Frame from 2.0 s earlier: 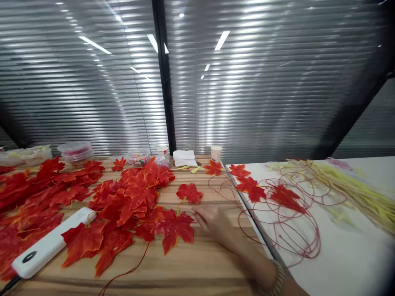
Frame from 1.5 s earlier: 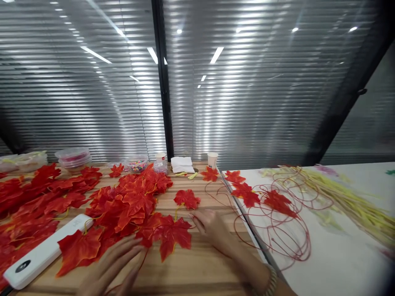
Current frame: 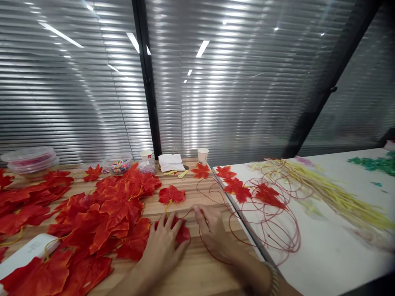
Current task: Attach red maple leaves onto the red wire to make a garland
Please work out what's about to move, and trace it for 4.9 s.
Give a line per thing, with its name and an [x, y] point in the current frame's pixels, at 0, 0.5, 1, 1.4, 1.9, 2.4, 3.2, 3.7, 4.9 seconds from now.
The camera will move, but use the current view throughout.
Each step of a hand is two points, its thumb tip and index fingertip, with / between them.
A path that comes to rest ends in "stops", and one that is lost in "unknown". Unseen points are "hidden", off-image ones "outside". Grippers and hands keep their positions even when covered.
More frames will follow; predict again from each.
large red maple leaf: [180, 232] [177, 220] [166, 208] [160, 207] [165, 203] [157, 203] [148, 191] [160, 200] [171, 213]
small red maple leaf: [172, 195] [172, 195] [192, 196] [186, 190] [198, 197] [193, 200] [185, 205] [195, 219] [206, 227]
long red wire: [265, 216] [263, 219] [262, 220] [262, 219] [268, 217] [268, 216] [268, 218] [270, 219] [278, 219]
left hand: [187, 238]/[185, 219] [173, 224]/[184, 215] [172, 205]/[173, 200] [167, 203]/[167, 196] [169, 202]/[170, 198] [156, 195]/[160, 196] [143, 190]/[149, 192] [162, 203]/[156, 185] [170, 214]/[166, 194]
right hand: [198, 210]/[192, 215] [204, 202]/[197, 206] [205, 203]/[200, 203] [207, 201]/[202, 200] [213, 195]/[208, 198] [219, 191]/[213, 191] [221, 189]/[215, 195] [210, 195]/[202, 198] [210, 196]/[203, 198]

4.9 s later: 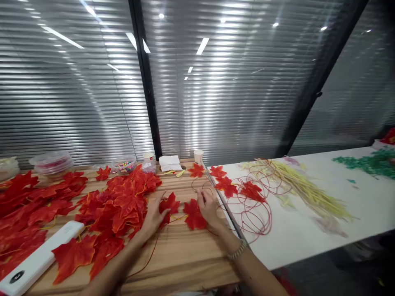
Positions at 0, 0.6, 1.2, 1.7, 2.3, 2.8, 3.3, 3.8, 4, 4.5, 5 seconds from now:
long red wire: [249, 209] [249, 208] [247, 208] [244, 212] [243, 209] [242, 203] [243, 203] [243, 201] [242, 201] stops
left hand: [169, 207]/[166, 191] [168, 201]/[166, 204] [169, 202]/[169, 204] [165, 200]/[167, 198] [168, 202]/[168, 203] [170, 201]/[167, 210] [171, 201]/[173, 201] [173, 207]/[174, 210] stops
right hand: [200, 192]/[194, 194] [198, 194]/[193, 196] [193, 195]/[190, 199] [191, 196]/[188, 195] [190, 197]/[188, 197] [190, 195]/[188, 197] [187, 196]/[185, 201] [184, 197]/[179, 201] [183, 201]/[178, 201] [185, 199]/[182, 202] [184, 200]/[184, 204]

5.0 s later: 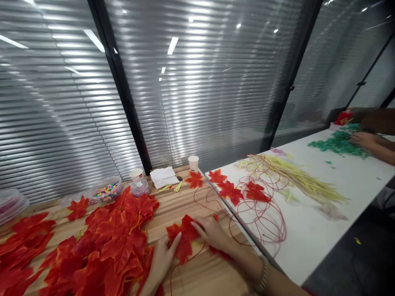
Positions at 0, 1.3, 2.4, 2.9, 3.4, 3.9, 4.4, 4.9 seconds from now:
left hand: [181, 234]/[183, 243] [174, 230]/[178, 239] [181, 235]/[184, 238] stops

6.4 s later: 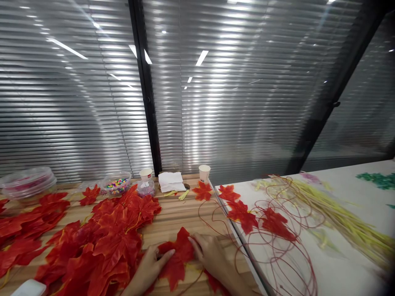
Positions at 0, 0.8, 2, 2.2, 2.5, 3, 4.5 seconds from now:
large red maple leaf: [177, 257] [177, 256] [179, 246] [177, 242] [176, 238] [176, 238] [168, 245]
right hand: [193, 240]/[192, 244] [192, 240]/[191, 244] [195, 236]/[195, 241] [195, 235]/[194, 240] [197, 233]/[194, 235] [195, 232]/[196, 243] [184, 254]/[183, 266]

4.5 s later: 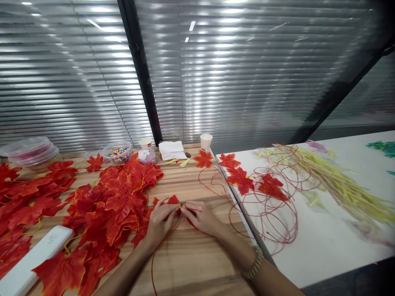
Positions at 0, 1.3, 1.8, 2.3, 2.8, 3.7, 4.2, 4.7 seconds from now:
large red maple leaf: [169, 203] [170, 203] [156, 199] [165, 193] stops
small red maple leaf: hidden [196, 221] [190, 192] [185, 171] stops
long red wire: [266, 210] [271, 209] [279, 218] hidden hidden hidden outside hidden
left hand: [175, 211]/[182, 208] [185, 218]/[186, 212] [154, 193]/[155, 190] outside/[297, 260] unknown
right hand: [183, 210]/[182, 219] [208, 181]/[197, 187] [219, 185]/[204, 191] unknown

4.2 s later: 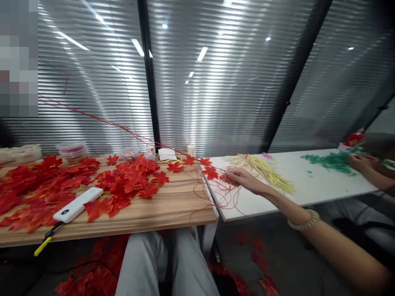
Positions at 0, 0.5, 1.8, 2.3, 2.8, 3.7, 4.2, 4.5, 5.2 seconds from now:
long red wire: [213, 181] [207, 176] [221, 183] [221, 178] [216, 180] [213, 184] [211, 182] [212, 176] [202, 168]
right hand: [226, 173]/[226, 182] [201, 132]/[204, 141] [225, 166]/[227, 167] [203, 182]/[205, 184] [202, 187]/[201, 189] [198, 171]/[199, 173] [192, 172]/[193, 173] [210, 139]/[211, 141] [193, 127]/[194, 129]

